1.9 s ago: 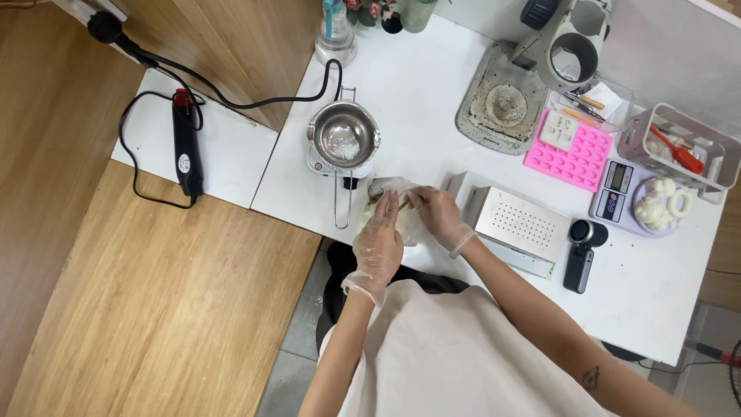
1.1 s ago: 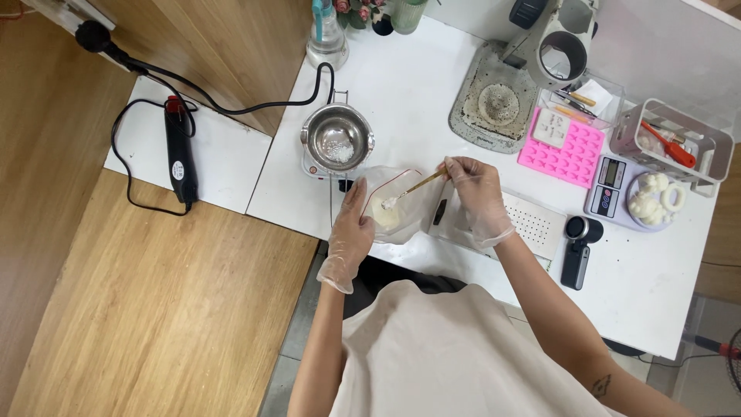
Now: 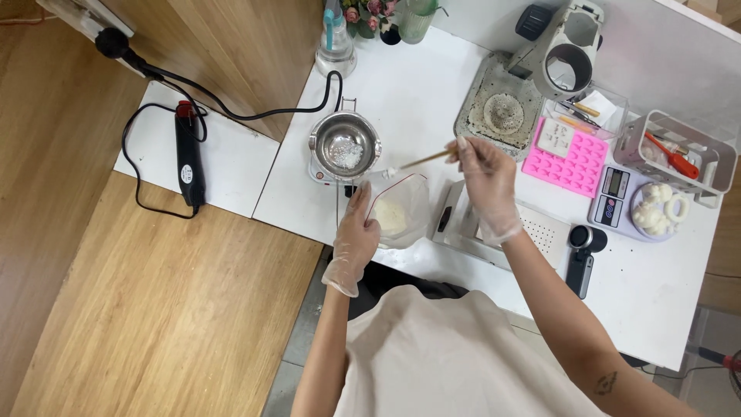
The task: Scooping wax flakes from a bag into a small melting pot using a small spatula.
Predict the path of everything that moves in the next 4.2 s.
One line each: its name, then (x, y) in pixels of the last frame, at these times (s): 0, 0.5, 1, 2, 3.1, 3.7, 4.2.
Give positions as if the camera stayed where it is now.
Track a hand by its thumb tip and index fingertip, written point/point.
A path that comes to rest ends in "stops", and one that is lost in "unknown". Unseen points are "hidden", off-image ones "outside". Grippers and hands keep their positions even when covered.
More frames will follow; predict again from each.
small gold spatula spoon: (424, 160) (420, 222) (426, 215) (371, 134) (401, 206) (422, 194) (392, 128)
clear zip bag of wax flakes: (396, 211) (407, 228) (416, 224) (399, 211) (395, 213) (398, 212) (396, 206)
left hand: (371, 224)/(370, 181) (412, 260)/(413, 213) (405, 246)/(405, 201) (376, 215)/(371, 177) (395, 235)/(395, 193) (376, 228)/(372, 184) (375, 213)/(371, 174)
right hand: (462, 143)/(453, 144) (428, 218)/(429, 216) (444, 198)/(437, 202) (385, 128)/(384, 128) (410, 197)/(405, 203) (444, 166)/(436, 174) (422, 96)/(412, 108)

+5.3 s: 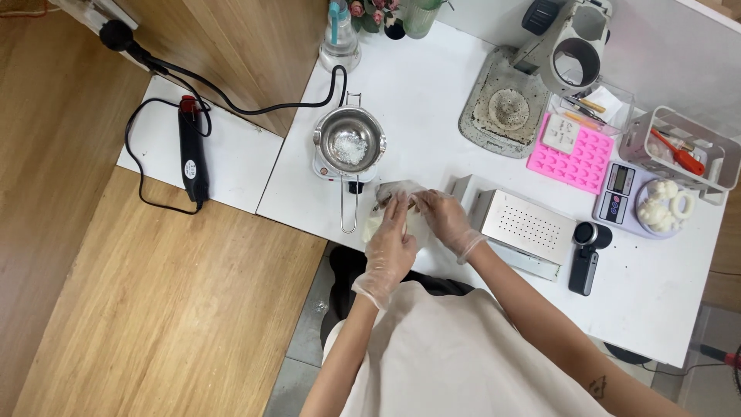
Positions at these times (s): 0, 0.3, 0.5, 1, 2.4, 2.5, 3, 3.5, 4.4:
small gold spatula spoon: (408, 204) (410, 202) (410, 208) (425, 189) (417, 206) (411, 208) (417, 212) (425, 189) (376, 126)
clear zip bag of wax flakes: (396, 212) (395, 211) (400, 212) (405, 210) (413, 213) (411, 216) (410, 215) (406, 210) (397, 204)
left hand: (407, 240)/(405, 193) (409, 235)/(408, 192) (403, 233)/(401, 188) (384, 227)/(378, 179) (397, 234)/(390, 185) (402, 239)/(398, 190) (414, 240)/(411, 195) (385, 226)/(379, 179) (376, 217)/(374, 172)
right hand: (417, 201)/(415, 201) (412, 199)/(411, 208) (418, 191)/(416, 201) (446, 160)/(439, 168) (430, 204)/(428, 201) (421, 207)/(422, 203) (425, 200)/(422, 205) (446, 162)/(441, 168) (389, 124)/(389, 121)

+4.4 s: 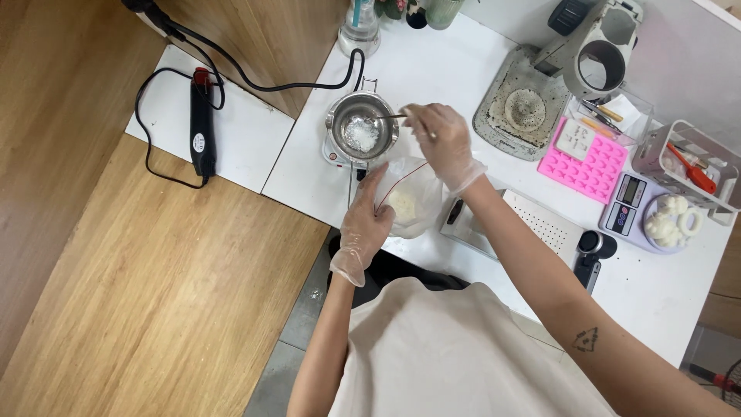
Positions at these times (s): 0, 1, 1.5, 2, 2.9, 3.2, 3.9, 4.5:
small gold spatula spoon: (393, 116) (413, 202) (426, 173) (404, 110) (411, 201) (415, 203) (434, 153) (391, 118)
left hand: (386, 210)/(388, 163) (401, 224)/(404, 193) (375, 212)/(380, 179) (371, 201)/(378, 170) (394, 230)/(398, 191) (405, 227)/(406, 188) (378, 204)/(379, 169) (378, 201)/(381, 166)
right hand: (407, 114)/(407, 112) (425, 183)/(420, 187) (451, 144)/(444, 152) (439, 77)/(428, 86) (426, 199)/(427, 197) (426, 184)/(425, 192) (467, 120)/(458, 133) (406, 122)/(407, 120)

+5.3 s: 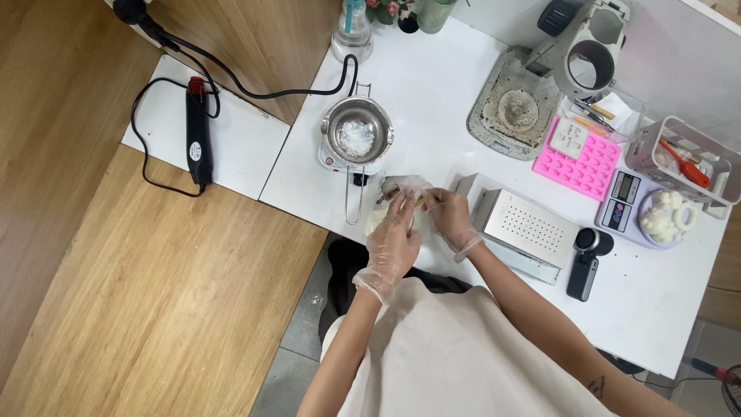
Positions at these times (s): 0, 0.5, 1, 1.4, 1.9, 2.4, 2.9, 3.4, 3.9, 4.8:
small gold spatula spoon: (419, 203) (434, 181) (391, 123) (411, 137) (414, 205) (425, 195) (423, 139) (398, 123) (409, 204) (435, 176)
left hand: (412, 236)/(412, 192) (379, 217)/(374, 176) (370, 207)/(367, 171) (373, 214)/(367, 174) (399, 239)/(410, 204) (391, 229)/(390, 187) (374, 207)/(374, 171) (376, 210)/(373, 173) (396, 238)/(393, 194) (372, 212)/(364, 176)
right hand: (426, 195)/(421, 201) (462, 161)/(456, 169) (415, 107)/(408, 115) (448, 128)/(439, 132) (421, 203)/(422, 197) (445, 173)/(440, 180) (454, 111)/(445, 122) (420, 121)/(416, 120) (423, 201)/(423, 197) (459, 151)/(455, 157)

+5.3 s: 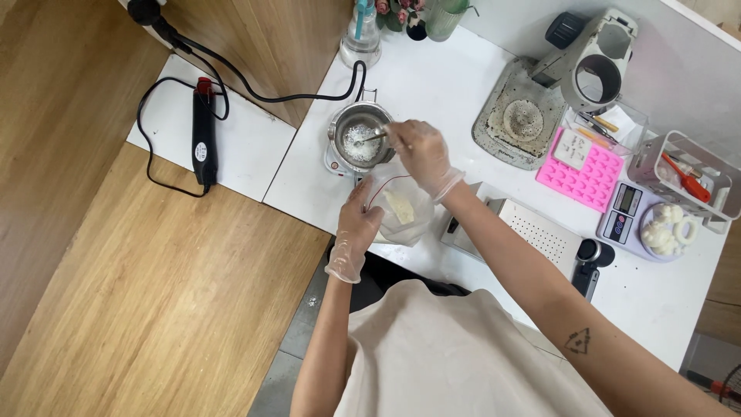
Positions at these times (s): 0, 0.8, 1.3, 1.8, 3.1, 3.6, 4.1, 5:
small gold spatula spoon: (376, 137) (419, 205) (430, 200) (441, 153) (428, 211) (441, 196) (432, 141) (432, 203)
clear zip bag of wax flakes: (401, 206) (403, 211) (415, 211) (403, 203) (405, 211) (416, 208) (410, 203) (417, 205)
left hand: (377, 213)/(373, 178) (416, 243)/(412, 195) (407, 232)/(403, 187) (378, 209)/(373, 171) (423, 241)/(433, 192) (389, 223)/(401, 189) (378, 205)/(385, 178) (391, 210)/(402, 193)
right hand: (389, 128)/(390, 129) (429, 200)/(434, 202) (454, 183)/(447, 192) (477, 128)/(465, 141) (432, 206)/(432, 210) (470, 180)/(464, 186) (473, 120)/(463, 128) (450, 204)/(452, 203)

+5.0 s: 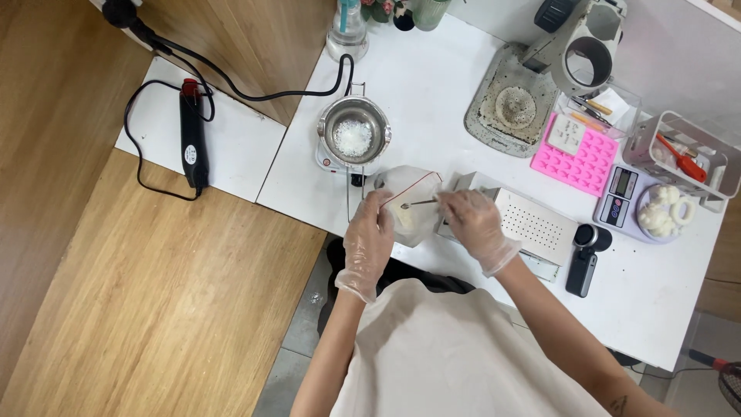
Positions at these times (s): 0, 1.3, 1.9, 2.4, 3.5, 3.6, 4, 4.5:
small gold spatula spoon: (425, 202) (423, 146) (395, 121) (417, 122) (414, 189) (416, 186) (420, 174) (413, 174)
clear zip bag of wax flakes: (409, 205) (404, 207) (402, 218) (402, 218) (407, 197) (408, 195) (416, 182) (411, 183)
left hand: (383, 211)/(393, 194) (378, 207)/(388, 185) (507, 349)/(490, 266) unknown
right hand: (443, 202)/(444, 201) (465, 120)/(456, 132) (418, 123)/(415, 123) (447, 121)/(440, 125) (424, 179)/(428, 183) (431, 175)/(436, 182) (434, 167)/(439, 170) (421, 179)/(420, 172)

